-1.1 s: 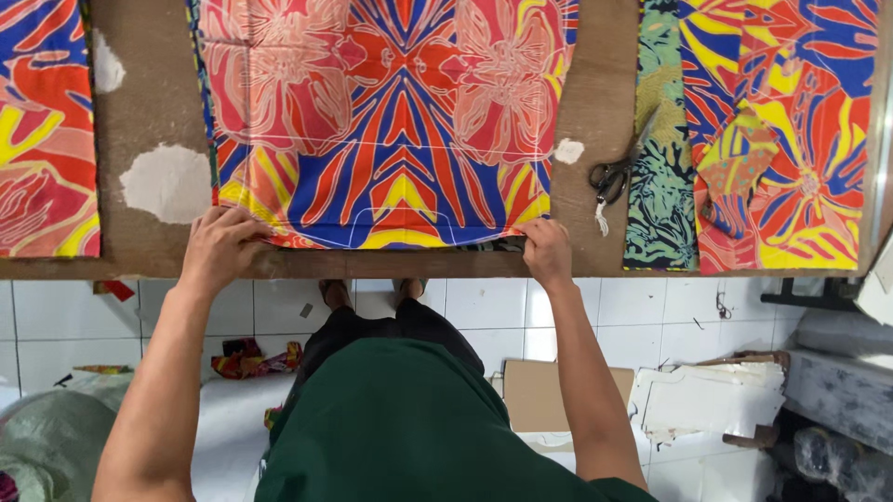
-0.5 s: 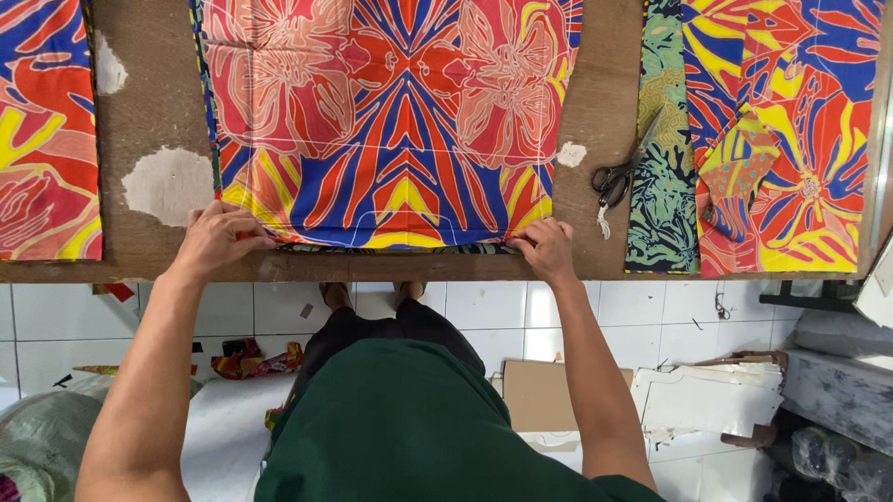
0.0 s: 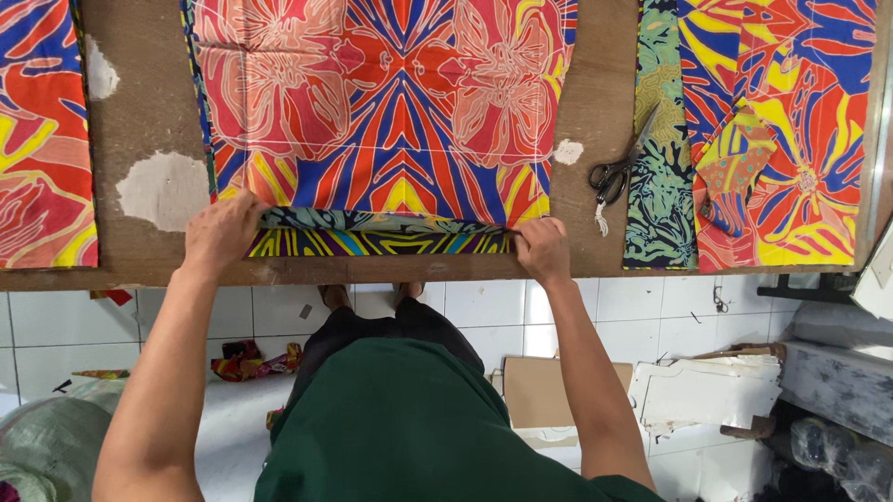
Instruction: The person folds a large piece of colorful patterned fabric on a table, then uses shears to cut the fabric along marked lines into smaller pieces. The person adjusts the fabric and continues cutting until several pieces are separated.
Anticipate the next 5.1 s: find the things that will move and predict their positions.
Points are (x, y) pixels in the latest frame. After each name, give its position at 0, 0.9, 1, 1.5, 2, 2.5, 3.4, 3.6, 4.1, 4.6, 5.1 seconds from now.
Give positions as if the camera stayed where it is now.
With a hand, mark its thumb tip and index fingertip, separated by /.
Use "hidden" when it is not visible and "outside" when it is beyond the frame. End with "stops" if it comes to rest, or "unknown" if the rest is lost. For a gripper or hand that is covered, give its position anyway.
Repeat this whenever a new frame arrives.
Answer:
red, blue and yellow floral fabric: (386, 117) (380, 5) outside (380, 93) (381, 108) (380, 118) (385, 51) (374, 44) (368, 119) (374, 133) (373, 130)
left hand: (266, 214)/(252, 214) (59, 19)/(81, 20) (35, 18)/(54, 20) (227, 229)/(245, 219) (241, 231)/(251, 221) (221, 232)/(234, 224) (83, 106)/(118, 96) (64, 116)/(101, 107) (221, 245)/(234, 238) (245, 252)/(256, 240) (265, 258)/(258, 239)
right hand: (515, 238)/(517, 232) (699, 57)/(677, 45) (712, 45)/(694, 39) (563, 223)/(546, 216) (540, 231)/(526, 223) (558, 230)/(545, 219) (678, 114)/(652, 102) (697, 104)/(674, 93) (555, 234)/(539, 228) (520, 245)/(507, 236) (513, 240)/(503, 235)

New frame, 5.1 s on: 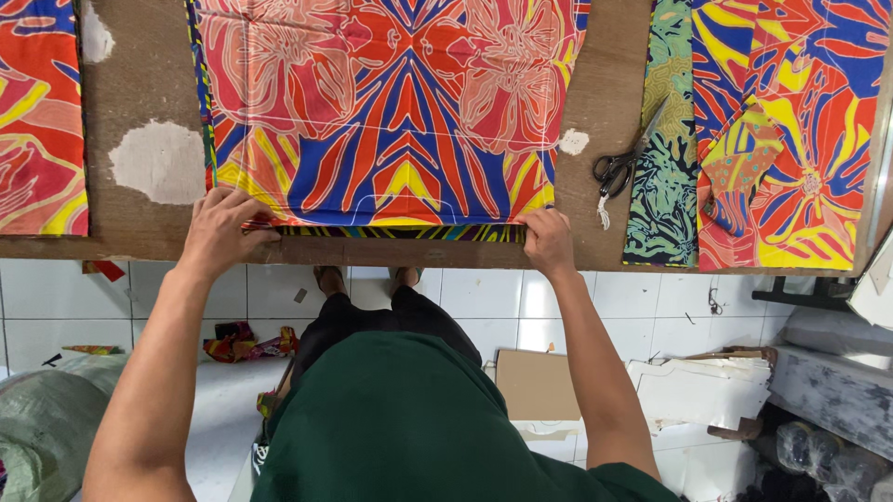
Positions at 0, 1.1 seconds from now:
left hand: (273, 236)/(266, 216) (265, 215)/(271, 212)

